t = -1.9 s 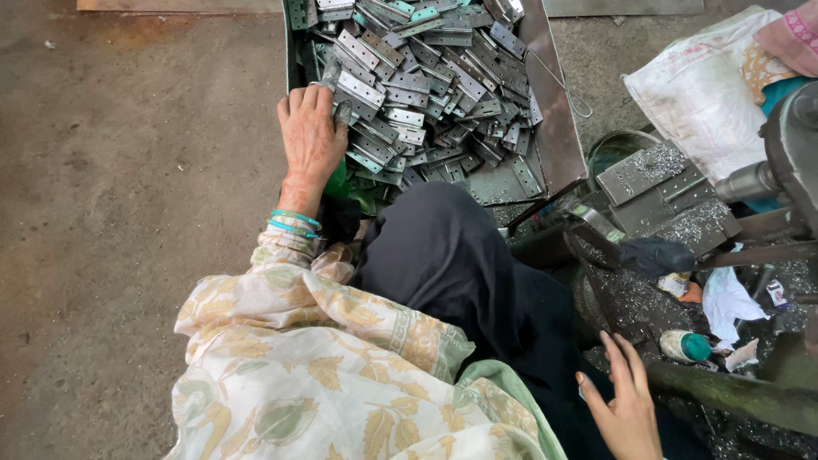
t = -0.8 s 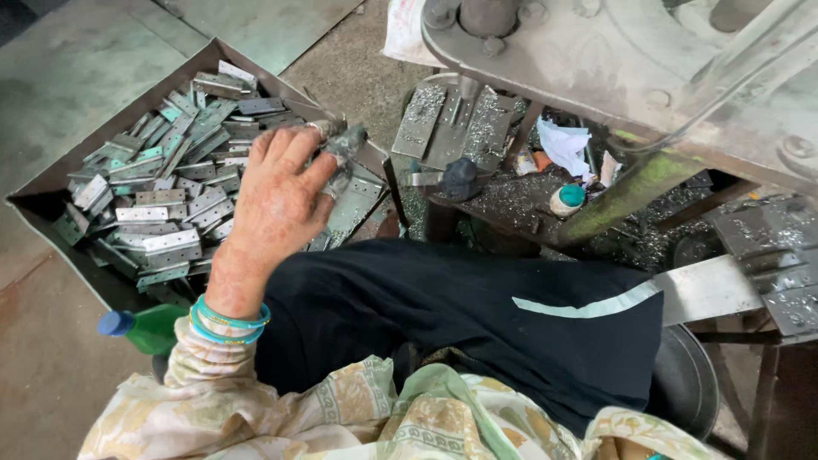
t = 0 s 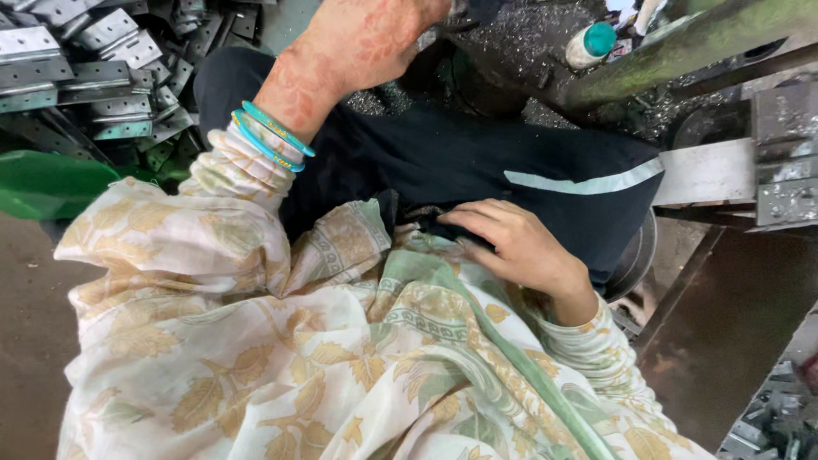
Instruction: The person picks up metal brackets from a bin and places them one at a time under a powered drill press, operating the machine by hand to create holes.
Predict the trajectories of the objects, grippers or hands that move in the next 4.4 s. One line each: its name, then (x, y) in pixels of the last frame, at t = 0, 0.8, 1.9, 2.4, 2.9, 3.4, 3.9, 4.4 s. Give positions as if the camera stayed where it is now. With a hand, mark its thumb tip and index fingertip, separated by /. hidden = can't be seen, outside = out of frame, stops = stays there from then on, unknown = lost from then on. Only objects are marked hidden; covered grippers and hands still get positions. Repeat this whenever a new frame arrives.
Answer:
drill press feed lever with dark grip: (478, 8) (436, 75) (451, 79) (451, 79) (456, 75) (463, 78) (453, 84) (452, 86)
perforated metal hinge bracket: hidden hidden hidden (297, 67) outside (446, 46) (442, 46) (449, 42)
left hand: (408, 33)/(428, 15) (315, 64)/(313, 65) (310, 98)/(330, 74) (294, 77)/(288, 45) (340, 23)/outside (428, 64)/(445, 38) (425, 91)/(425, 80) (435, 88)/(434, 77)
right hand: (466, 248)/(446, 218) (449, 93)/(450, 46) (438, 120)/(450, 71) (435, 124)/(446, 74) (441, 117)/(455, 67) (445, 111)/(461, 61) (444, 105)/(473, 54) (445, 104)/(470, 56)

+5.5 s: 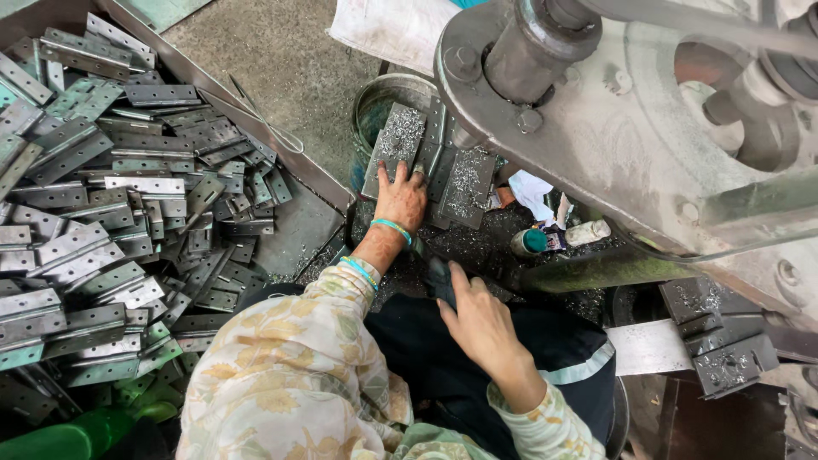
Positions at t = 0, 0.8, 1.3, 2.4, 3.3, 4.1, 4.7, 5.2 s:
drill press feed lever with dark grip: (437, 275) (432, 296) (430, 297) (436, 276) (444, 278) (444, 278) (435, 255) (423, 283)
perforated metal hinge bracket: (431, 162) (433, 150) (433, 148) (437, 164) (425, 192) (422, 190) (426, 168) (431, 157)
right hand: (442, 303)/(457, 263) (433, 332)/(443, 292) (427, 337)/(436, 297) (436, 303)/(448, 268) (469, 248)/(476, 222) (426, 236)/(427, 207) (429, 264)/(439, 226) (418, 333)/(430, 282)

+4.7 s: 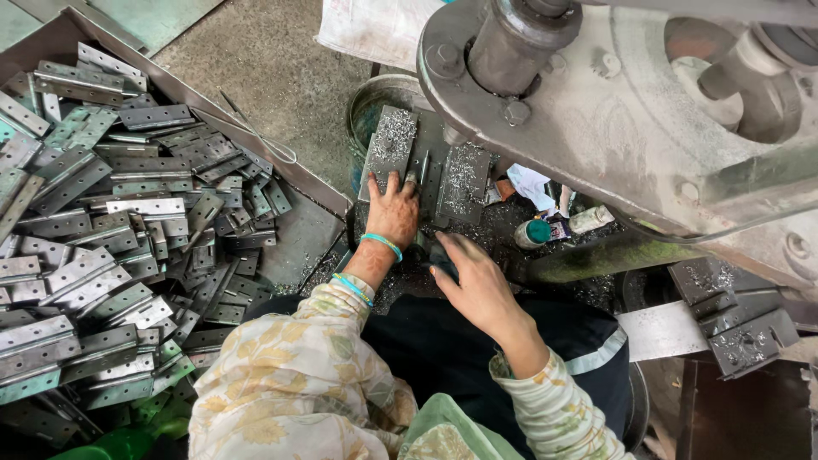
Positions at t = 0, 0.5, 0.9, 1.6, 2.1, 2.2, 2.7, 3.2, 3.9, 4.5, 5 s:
drill press feed lever with dark grip: (438, 258) (429, 286) (427, 284) (428, 282) (426, 259) (424, 267) (421, 283) (421, 283) (426, 284) stops
perforated metal hinge bracket: (423, 171) (427, 160) (424, 159) (423, 144) (422, 131) (421, 130) (426, 154) stops
left hand: (414, 207)/(413, 192) (413, 203)/(413, 187) (409, 198)/(411, 182) (412, 178)/(412, 166) (413, 180)/(413, 161) (414, 177)/(413, 157) (391, 181)/(391, 152) (211, 260)/(206, 248) (183, 267)/(157, 249) (182, 274)/(167, 257) (188, 275)/(181, 255)
right hand: (433, 268)/(440, 230) (429, 337)/(436, 285) (429, 317)/(437, 276) (424, 321)/(435, 277) (422, 289)/(435, 251) (421, 300)/(432, 262) (419, 318)/(424, 280) (416, 306)/(421, 279) (423, 305)/(428, 278) stops

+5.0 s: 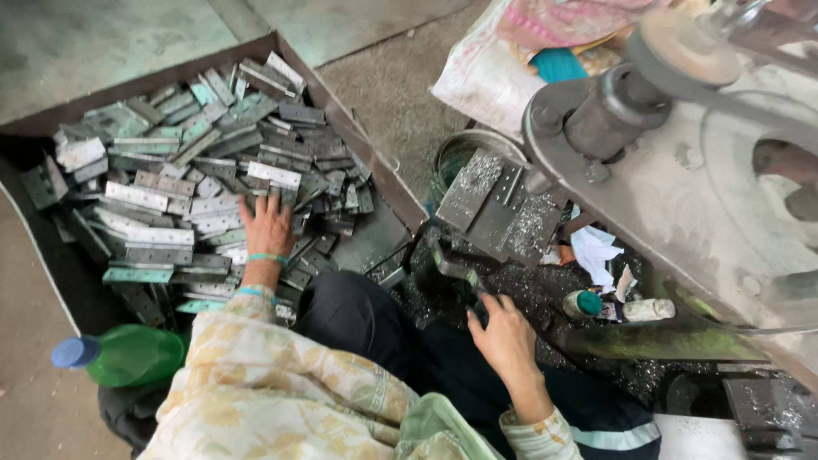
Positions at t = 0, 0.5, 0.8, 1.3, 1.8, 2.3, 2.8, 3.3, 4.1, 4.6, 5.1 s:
perforated metal hinge bracket: (511, 187) (511, 187) (511, 187) (511, 187) (511, 187) (511, 187) (511, 187) (511, 187) (515, 171) (516, 167) (517, 162)
perforated metal hinge bracket: hidden hidden hidden (289, 162) (300, 180) (314, 190) (330, 182) (448, 184) (490, 210) (495, 203) (498, 198)
left hand: (286, 226)/(287, 209) (307, 194)/(301, 175) (302, 187)/(303, 180) (292, 183)/(289, 174) (300, 193)/(298, 193) (308, 211)/(311, 203) (317, 209)/(325, 192) (426, 200)/(449, 178) (470, 237)/(476, 222) (478, 230)/(482, 218) (482, 223)/(486, 211)
right hand: (470, 314)/(483, 296) (474, 317)/(487, 298) (472, 313)/(485, 296) (466, 311)/(479, 294) (463, 316)/(479, 301) (462, 316)/(478, 303) (466, 314)/(481, 303) (467, 306)/(482, 294) (462, 308)/(482, 279) (460, 321)/(483, 285) (466, 300)/(487, 270)

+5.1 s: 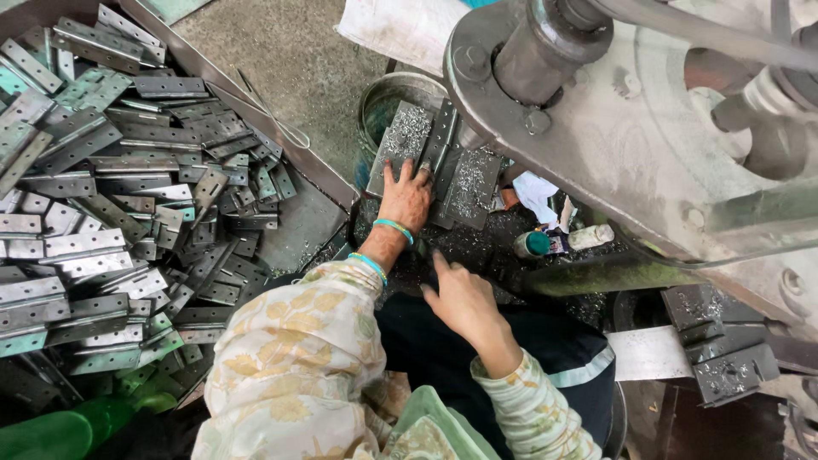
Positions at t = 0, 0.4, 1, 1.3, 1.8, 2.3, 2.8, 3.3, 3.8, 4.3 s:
drill press feed lever with dark grip: (429, 263) (424, 284) (426, 280) (424, 268) (426, 273) (428, 256) (446, 279) (446, 279) (430, 262) (434, 260)
perforated metal hinge bracket: (436, 164) (435, 159) (439, 146) (442, 140) (444, 142) (433, 186) (424, 192) (437, 197) (435, 168) (433, 163)
left hand: (425, 196)/(427, 179) (425, 193)/(426, 180) (426, 187)/(426, 171) (430, 179)/(429, 162) (431, 181)/(433, 164) (414, 222)/(418, 207) (417, 203)/(418, 189) (413, 193)/(413, 170) (421, 204)/(424, 188) (421, 202)/(421, 187)
right hand: (427, 288)/(441, 249) (420, 315)/(431, 274) (419, 312)/(426, 280) (422, 301)/(429, 270) (420, 298)/(429, 281) (426, 281)/(440, 264) (460, 238)/(477, 207) (455, 225)/(461, 209) (427, 290)/(437, 252) (427, 285)/(446, 237)

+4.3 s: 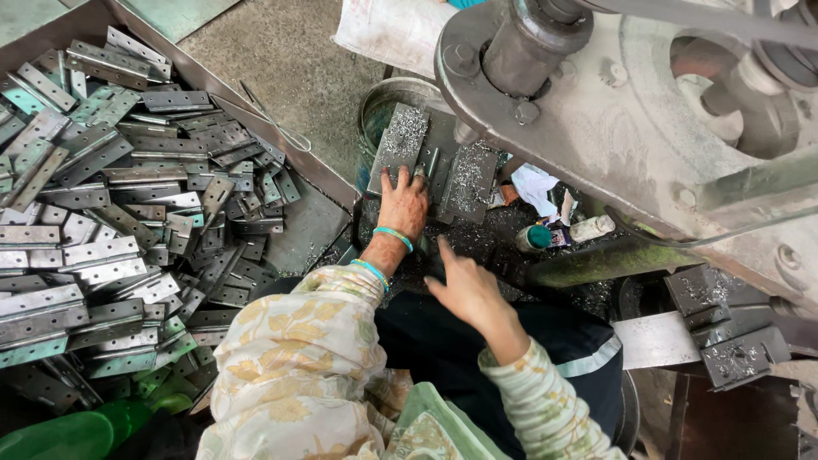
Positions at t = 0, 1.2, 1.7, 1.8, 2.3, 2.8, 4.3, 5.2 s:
drill press feed lever with dark grip: (436, 259) (432, 283) (432, 291) (430, 287) (430, 288) (427, 279) (430, 262) (428, 256)
perforated metal hinge bracket: (431, 165) (432, 168) (435, 161) (430, 161) (435, 149) (433, 142) (435, 158) (435, 158)
left hand: (420, 204)/(420, 189) (421, 208)/(423, 194) (420, 194)/(423, 180) (420, 192)/(421, 180) (420, 183)/(423, 169) (421, 182)/(421, 168) (270, 213)/(269, 204) (287, 254)/(304, 238)
right hand: (429, 284)/(446, 236) (426, 311)/(445, 268) (422, 323)/(437, 281) (423, 314)/(436, 271) (421, 321)/(434, 278) (421, 307)/(432, 270) (420, 283)/(430, 254) (427, 286)/(440, 251)

